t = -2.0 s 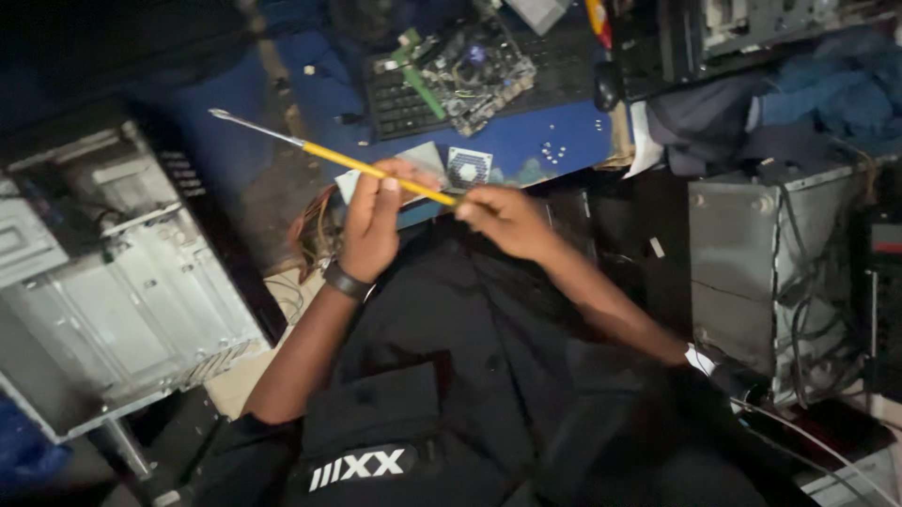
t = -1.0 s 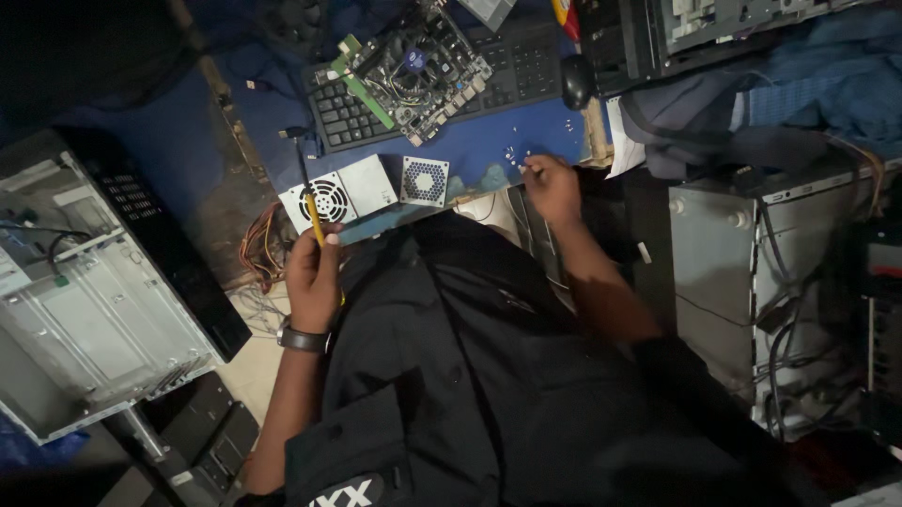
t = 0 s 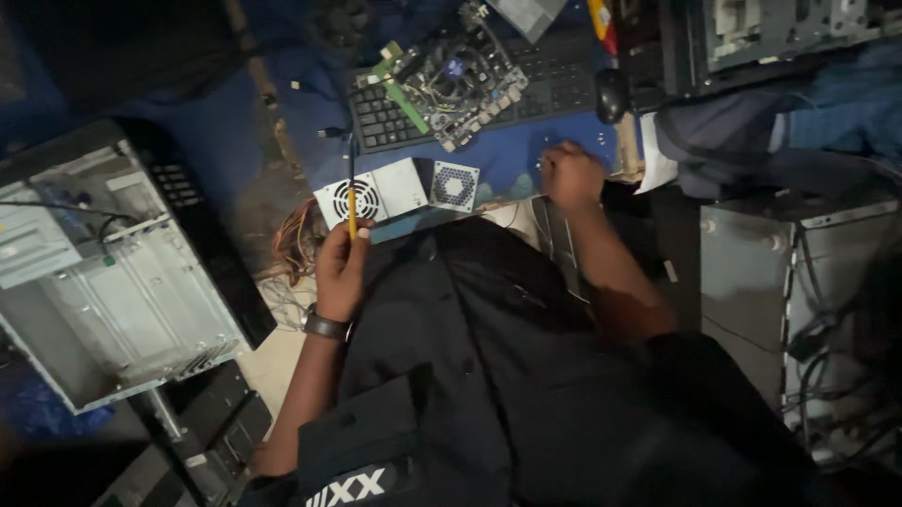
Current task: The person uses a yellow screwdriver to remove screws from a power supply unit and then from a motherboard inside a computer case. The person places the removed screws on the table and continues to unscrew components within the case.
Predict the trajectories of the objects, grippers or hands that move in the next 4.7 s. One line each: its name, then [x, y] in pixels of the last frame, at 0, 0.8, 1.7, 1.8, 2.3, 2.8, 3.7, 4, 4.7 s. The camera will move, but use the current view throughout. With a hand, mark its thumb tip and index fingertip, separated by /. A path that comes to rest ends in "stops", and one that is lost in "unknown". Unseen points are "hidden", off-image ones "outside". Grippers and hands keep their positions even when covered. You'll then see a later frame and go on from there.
yellow screwdriver: [352, 225] [344, 245] [333, 253] [333, 253] [335, 250] [340, 248] [325, 201] [384, 220] [368, 250]
small silver screw: hidden [437, 198] [421, 204] [417, 205] [419, 192] [424, 200] [130, 142] [260, 183] [286, 225]
left hand: [364, 232]/[370, 225] [337, 258]/[335, 242] [333, 261]/[332, 246] [334, 261]/[334, 246] [329, 261]/[332, 244] [334, 261]/[335, 243] [297, 193]/[315, 184] [352, 198]/[374, 198] [344, 238]/[308, 177]
right hand: [546, 161]/[547, 156] [446, 198]/[438, 186] [428, 208]/[422, 197] [424, 210]/[419, 197] [407, 209]/[404, 190] [405, 220]/[397, 191] [426, 263]/[423, 232] [431, 290]/[437, 248] [414, 282]/[424, 255]

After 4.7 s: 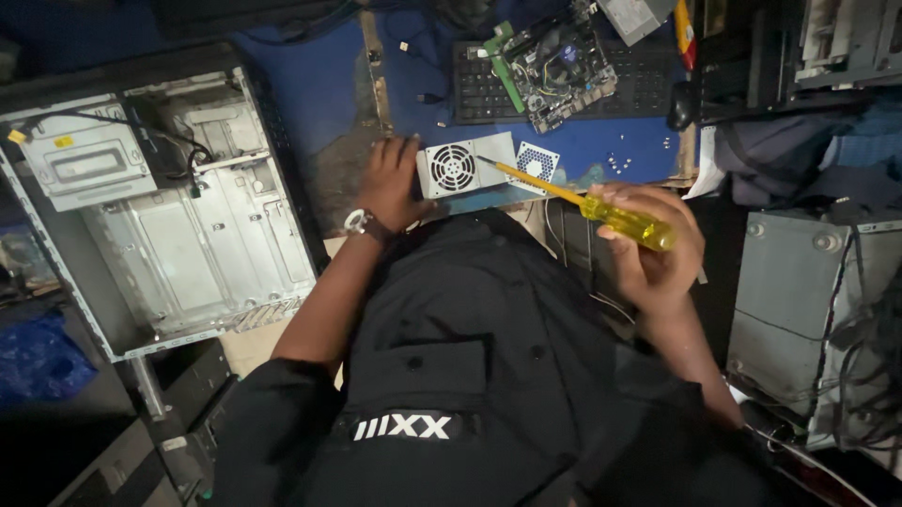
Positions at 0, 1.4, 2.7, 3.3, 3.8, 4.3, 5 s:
yellow screwdriver: [555, 190] [549, 162] stops
left hand: [433, 205]/[415, 138] [439, 203]/[428, 138] [439, 204]/[427, 139] [439, 202]/[427, 138] [439, 202]/[427, 138] [439, 202]/[428, 137] [464, 144]/[472, 137]
right hand: [603, 224]/[619, 199] [582, 176]/[589, 155] [580, 175]/[590, 156] stops

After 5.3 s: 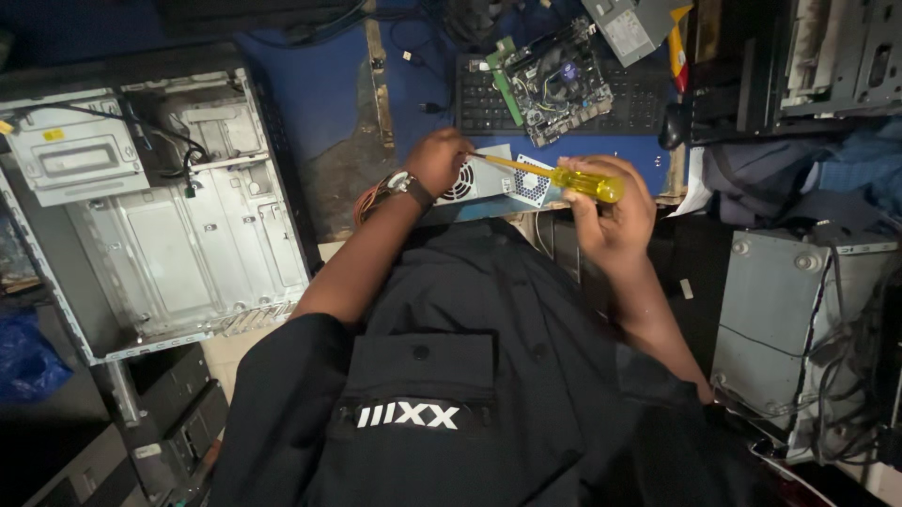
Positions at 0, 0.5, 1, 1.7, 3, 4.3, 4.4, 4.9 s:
yellow screwdriver: [544, 172] [538, 173] [527, 167] [537, 148] [521, 147] [496, 133] [496, 139] [497, 142]
left hand: [463, 154]/[471, 152] [463, 157]/[469, 152] [461, 162]/[476, 144] [516, 164]/[522, 138] [522, 154]/[516, 136] [507, 147]/[506, 119] [478, 171]/[479, 126] [441, 203]/[440, 154]
right hand: [573, 184]/[584, 167] [564, 186]/[573, 165] [517, 173]/[560, 163] [517, 146]/[568, 142] [524, 141]/[564, 139] [539, 135]/[547, 126] [534, 126]/[541, 123] [538, 141]/[543, 137]

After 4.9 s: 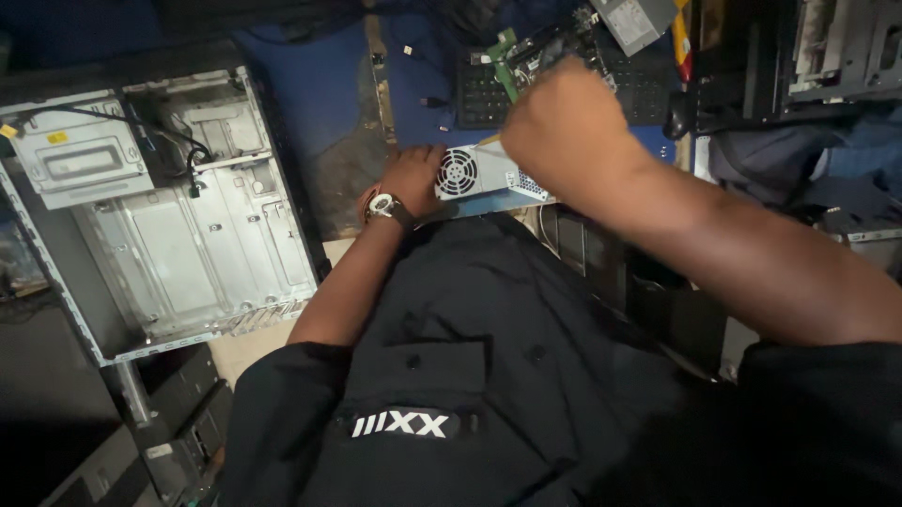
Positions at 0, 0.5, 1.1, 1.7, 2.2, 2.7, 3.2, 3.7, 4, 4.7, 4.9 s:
yellow screwdriver: [498, 138] [537, 140] [445, 160] [455, 176] [458, 177] [454, 175] [459, 184] [496, 207] [490, 208] stops
grey power supply unit with wires: [474, 169] [471, 175] [509, 151] stops
small silver screw: hidden hidden hidden hidden hidden hidden hidden [594, 177] [596, 181] [582, 189] [578, 188]
left hand: [445, 199]/[442, 151] [442, 210]/[442, 144] [461, 159]/[473, 158] [470, 189]/[479, 183] [474, 188]/[483, 182] [469, 187]/[479, 181] [473, 191]/[481, 186] [499, 218]/[491, 206] [491, 215]/[486, 205] stops
right hand: [540, 136]/[544, 131] [579, 136]/[588, 132] [517, 215]/[513, 197] [620, 184]/[621, 180] [609, 181]/[612, 173] [614, 179]/[613, 177] [637, 157]/[637, 159] [600, 174]/[598, 163] [604, 178]/[598, 170] [589, 190]/[582, 182] [583, 192]/[577, 183]

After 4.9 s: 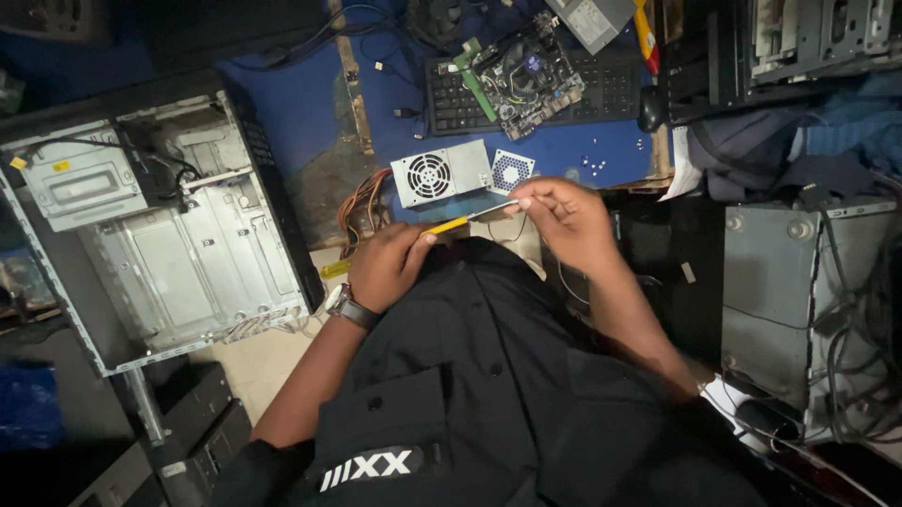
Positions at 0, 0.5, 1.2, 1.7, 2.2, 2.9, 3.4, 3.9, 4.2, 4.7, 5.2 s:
yellow screwdriver: [433, 231] [431, 229] [443, 223] [410, 165] [472, 182] [472, 192] [454, 186] [456, 188] [454, 189] [443, 207] [449, 197]
small silver screw: [519, 201] [519, 199] [535, 189] [290, 43] [331, 132] hidden hidden hidden hidden hidden hidden
left hand: [431, 239]/[430, 230] [429, 238]/[425, 228] [437, 233]/[436, 227] [406, 163]/[419, 162] [417, 162]/[436, 157] [448, 205]/[460, 178] [438, 197]/[448, 182] [439, 198]/[447, 184] [437, 199]/[448, 184] [432, 204]/[444, 191] [438, 209]/[449, 197]
right hand: [524, 205]/[516, 196] [525, 198]/[518, 191] [512, 205]/[516, 157] [489, 236]/[491, 192] [553, 233]/[557, 206] [483, 213]/[488, 170] [455, 206]/[452, 167] [453, 209]/[453, 169] [454, 209]/[453, 172] [445, 232]/[440, 201] [430, 241]/[438, 208]

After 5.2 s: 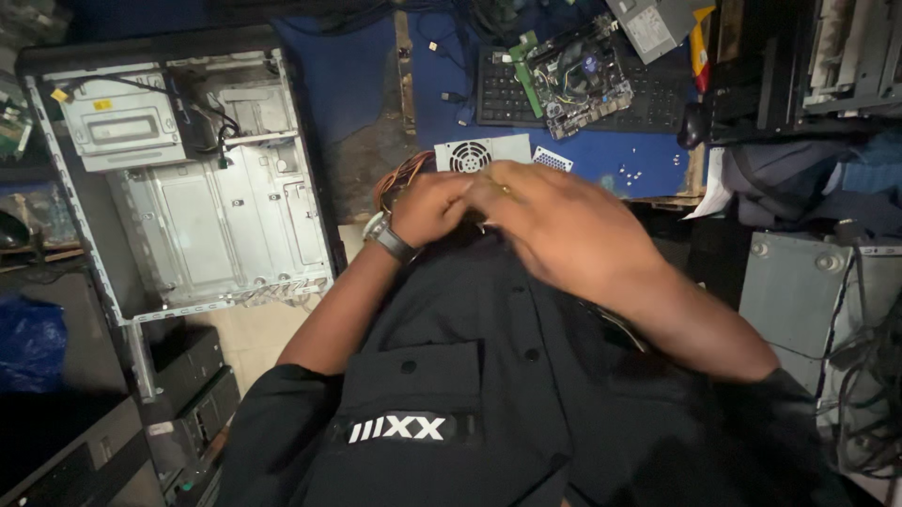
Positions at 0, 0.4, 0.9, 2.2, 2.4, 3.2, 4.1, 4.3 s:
yellow screwdriver: [496, 186] [493, 189] [501, 190] hidden hidden [478, 191] [501, 183] [489, 191]
left hand: [474, 199]/[486, 189] [479, 188]/[483, 177] [486, 198]/[490, 186] [467, 195]/[474, 183] [466, 206]/[474, 187] [442, 193]/[438, 138] stops
right hand: [485, 223]/[498, 191] [466, 205]/[513, 180] [479, 197]/[538, 202] [489, 193]/[503, 187] [497, 215]/[503, 206] [530, 223]/[524, 191] [542, 191]/[541, 182] [532, 215]/[536, 206]

